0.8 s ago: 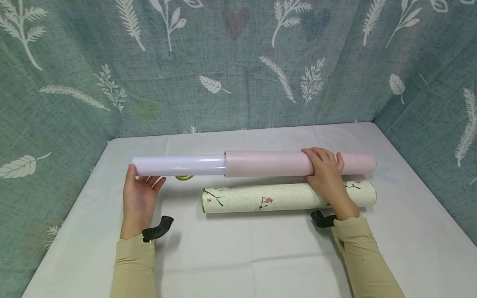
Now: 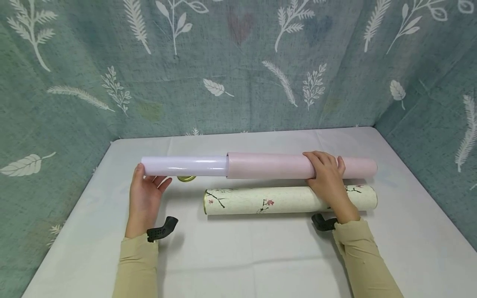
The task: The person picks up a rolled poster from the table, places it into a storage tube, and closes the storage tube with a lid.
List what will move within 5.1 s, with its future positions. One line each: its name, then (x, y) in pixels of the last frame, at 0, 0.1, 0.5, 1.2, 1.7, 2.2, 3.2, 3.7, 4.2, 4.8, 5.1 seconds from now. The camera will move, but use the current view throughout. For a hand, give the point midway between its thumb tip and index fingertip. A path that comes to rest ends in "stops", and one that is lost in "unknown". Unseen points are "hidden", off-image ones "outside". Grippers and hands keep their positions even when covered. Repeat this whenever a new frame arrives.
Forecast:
rolled white poster: (186, 166) (186, 166) (188, 166) (190, 166) (191, 166) (193, 166) (195, 166) (197, 166) stops
left hand: (139, 163) (140, 163) (146, 162) (149, 162) (151, 162) (156, 163) (161, 163) (163, 162) (165, 163) stops

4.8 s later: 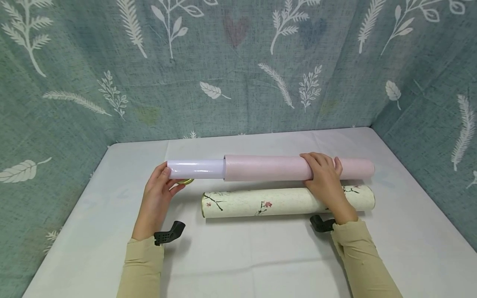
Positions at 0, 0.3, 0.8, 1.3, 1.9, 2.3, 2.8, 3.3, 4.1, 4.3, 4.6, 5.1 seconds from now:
left hand: (164, 166) (165, 167) (167, 167) (168, 168) (173, 171) (175, 172) (176, 172) (176, 171) (181, 170) stops

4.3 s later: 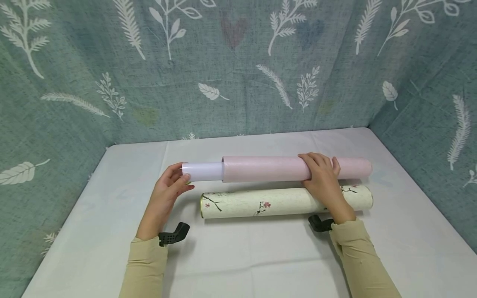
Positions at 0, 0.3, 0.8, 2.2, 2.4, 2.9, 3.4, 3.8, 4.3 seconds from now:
rolled white poster: (203, 172) (203, 171) (204, 172) (208, 172) (209, 172) (211, 172) stops
left hand: (179, 170) (180, 170) (180, 169) (187, 170) (188, 170) (192, 171) (194, 171) stops

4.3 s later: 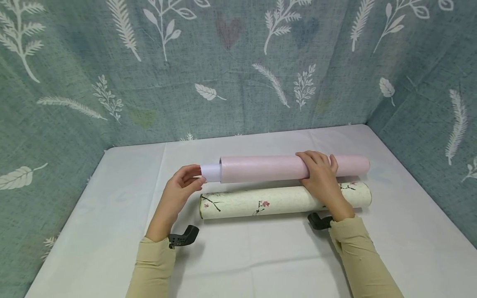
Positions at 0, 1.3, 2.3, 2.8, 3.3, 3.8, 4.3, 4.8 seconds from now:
left hand: (194, 173) (202, 175) (205, 176) (206, 175) (209, 176) stops

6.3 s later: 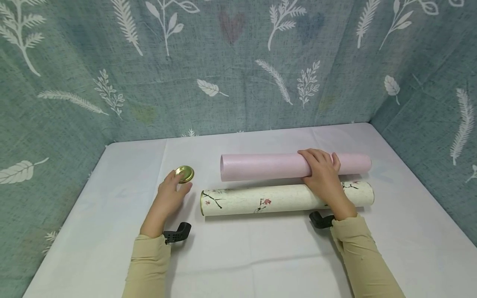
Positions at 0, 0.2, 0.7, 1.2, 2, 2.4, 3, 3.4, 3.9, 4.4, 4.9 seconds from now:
round gold lid: (185, 174) (185, 174) (190, 180) (191, 190) (190, 190) (187, 188) (182, 185) (183, 184) (183, 188) (181, 186) (180, 183)
left hand: (178, 178) (179, 180) (183, 188) (184, 196) (185, 192) (185, 185) (178, 181) (179, 180) (178, 187) stops

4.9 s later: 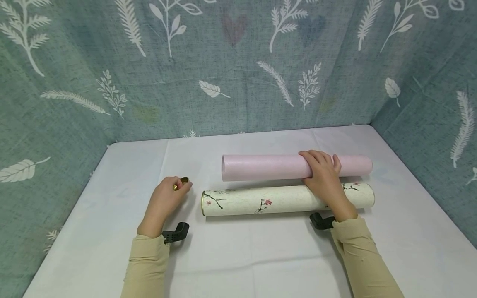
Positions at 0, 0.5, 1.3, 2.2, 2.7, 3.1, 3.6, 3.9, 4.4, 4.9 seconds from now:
round gold lid: (181, 183) (182, 183) (183, 180) (199, 173) (206, 170) (214, 171) (217, 169) (218, 170) (220, 172) (220, 173)
left hand: (178, 187) (180, 188) (179, 173) (194, 168) (199, 165) (207, 166) (211, 166) stops

